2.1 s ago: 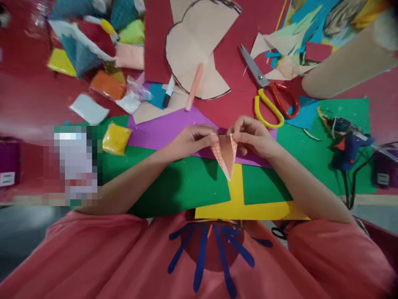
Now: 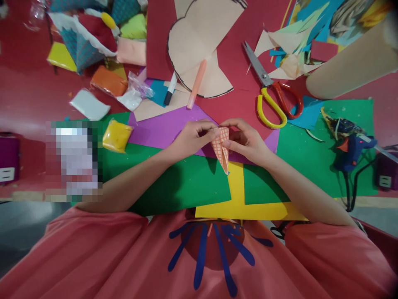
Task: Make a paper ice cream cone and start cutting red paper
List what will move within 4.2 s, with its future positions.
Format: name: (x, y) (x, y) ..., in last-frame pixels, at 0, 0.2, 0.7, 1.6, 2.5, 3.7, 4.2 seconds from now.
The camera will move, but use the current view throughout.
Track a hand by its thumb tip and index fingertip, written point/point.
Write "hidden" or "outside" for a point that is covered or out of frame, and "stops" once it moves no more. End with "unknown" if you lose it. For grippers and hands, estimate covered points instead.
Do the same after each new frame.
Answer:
orange grid-patterned paper cone: (221, 147) (221, 145) (222, 145) (223, 152) (221, 152) (224, 145) (236, 123)
left hand: (219, 130)/(215, 140) (219, 130)/(213, 140) (219, 130)/(212, 140) (220, 136)/(212, 145) (222, 133)/(207, 143) (225, 132)/(221, 128) (232, 149)/(234, 122)
right hand: (220, 144)/(221, 128) (220, 144)/(221, 128) (221, 146)/(222, 129) (219, 146)/(226, 135) (217, 146)/(226, 137) (221, 139)/(231, 128) (241, 117)/(249, 113)

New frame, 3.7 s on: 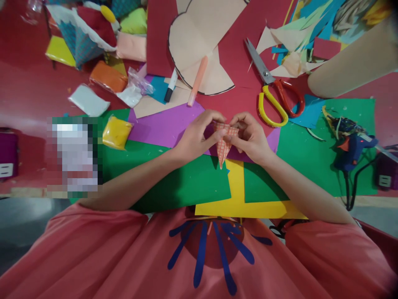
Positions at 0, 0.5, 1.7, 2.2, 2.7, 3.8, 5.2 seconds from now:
orange grid-patterned paper cone: (225, 143) (237, 121) (239, 113) (239, 113) (236, 116) (241, 112) (240, 115)
left hand: (226, 130)/(222, 126) (233, 147)/(235, 120) (212, 114)/(210, 112) (208, 113)/(210, 112) (215, 124)/(221, 109) (210, 107)/(210, 113) (216, 125)/(224, 120)
right hand: (222, 137)/(232, 126) (242, 115)/(251, 111) (240, 119)/(252, 112) (239, 121)/(251, 114) (238, 121)/(248, 114) (239, 117)/(250, 111) (237, 121)/(245, 110)

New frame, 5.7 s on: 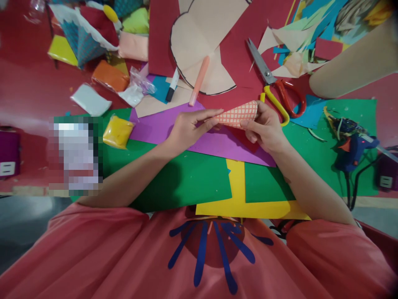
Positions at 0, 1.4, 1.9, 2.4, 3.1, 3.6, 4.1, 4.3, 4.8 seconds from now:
orange grid-patterned paper cone: (240, 115) (246, 111) (248, 111) (246, 113) (246, 114) (246, 114) (244, 112) stops
left hand: (219, 121)/(224, 111) (222, 123)/(229, 111) (221, 120)/(220, 125) (218, 126)/(219, 123) (219, 127)/(220, 124) (220, 128)/(228, 123) (222, 134)/(229, 130) (221, 133)/(228, 126) (222, 130)/(227, 118)
right hand: (236, 122)/(246, 112) (239, 115)/(251, 116) (241, 114)/(254, 115) (239, 117)/(255, 116) (239, 119)/(254, 117) (237, 118)/(252, 116) (240, 115)/(250, 115) (240, 114)/(250, 115) (236, 124)/(244, 114)

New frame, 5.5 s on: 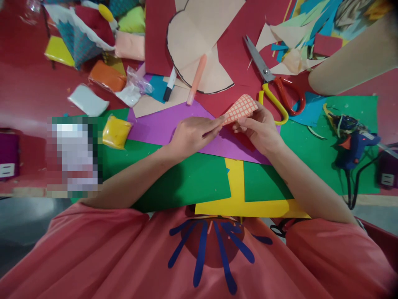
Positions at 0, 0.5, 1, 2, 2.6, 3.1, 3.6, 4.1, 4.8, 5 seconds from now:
orange grid-patterned paper cone: (240, 110) (240, 111) (236, 119) (237, 117) (239, 114) (240, 113) (241, 111) (238, 117) (233, 124) (234, 124)
left hand: (219, 127)/(225, 118) (219, 134)/(226, 124) (213, 141)/(225, 145) (215, 139)/(220, 138) (220, 134)/(221, 132) (218, 129)/(224, 123) (219, 130)/(220, 125) (220, 137)/(224, 129) (213, 142)/(226, 146) (214, 142)/(223, 149)
right hand: (235, 119)/(244, 109) (237, 116)/(246, 111) (235, 125)/(240, 118) (235, 122)/(242, 114) (236, 119)/(243, 112) (236, 119)/(244, 110) (238, 117)/(247, 109) (235, 122)/(242, 116) (234, 129)/(238, 121) (234, 130)/(238, 122)

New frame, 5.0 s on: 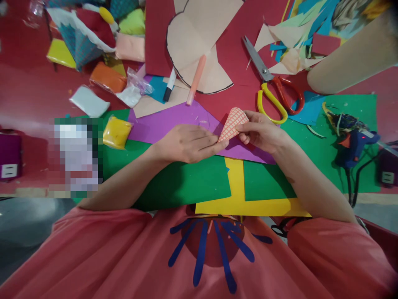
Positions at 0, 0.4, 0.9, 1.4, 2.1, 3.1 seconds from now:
orange grid-patterned paper cone: (233, 124) (241, 114) (222, 154) (223, 156) (221, 145) (224, 137)
left hand: (214, 141)/(223, 149) (221, 134)/(227, 116) (231, 144)/(222, 140) (230, 143)/(217, 148) (224, 126)/(216, 132) (211, 115)/(201, 135)
right hand: (234, 129)/(238, 122) (237, 120)/(245, 108) (220, 157)/(236, 136) (222, 157)/(233, 136) (228, 135)/(229, 130) (242, 116)/(243, 119)

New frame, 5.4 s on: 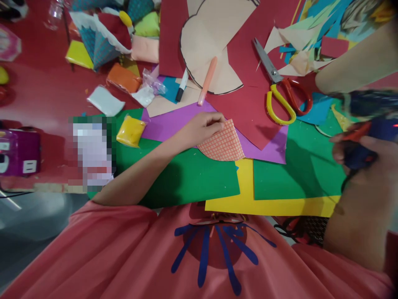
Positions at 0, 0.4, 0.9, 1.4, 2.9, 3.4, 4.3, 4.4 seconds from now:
orange grid-patterned paper cone: (225, 144) (221, 143) (229, 141) (227, 138) (223, 141) (217, 143) stops
blue hot glue gun: (375, 126) (292, 108) (285, 113) (290, 110) (317, 95) (282, 116) stops
left hand: (224, 125)/(219, 131) (220, 124)/(216, 130) (229, 124)/(227, 130) (229, 123)/(228, 127) (219, 122)/(219, 127) (219, 124)/(221, 128) stops
right hand: (339, 134)/(330, 136) (277, 122)/(272, 127) (275, 128)/(270, 135) (281, 127)/(276, 133) (300, 110)/(291, 121) (273, 129)/(268, 137) (271, 129)/(270, 139) (271, 130)/(270, 140)

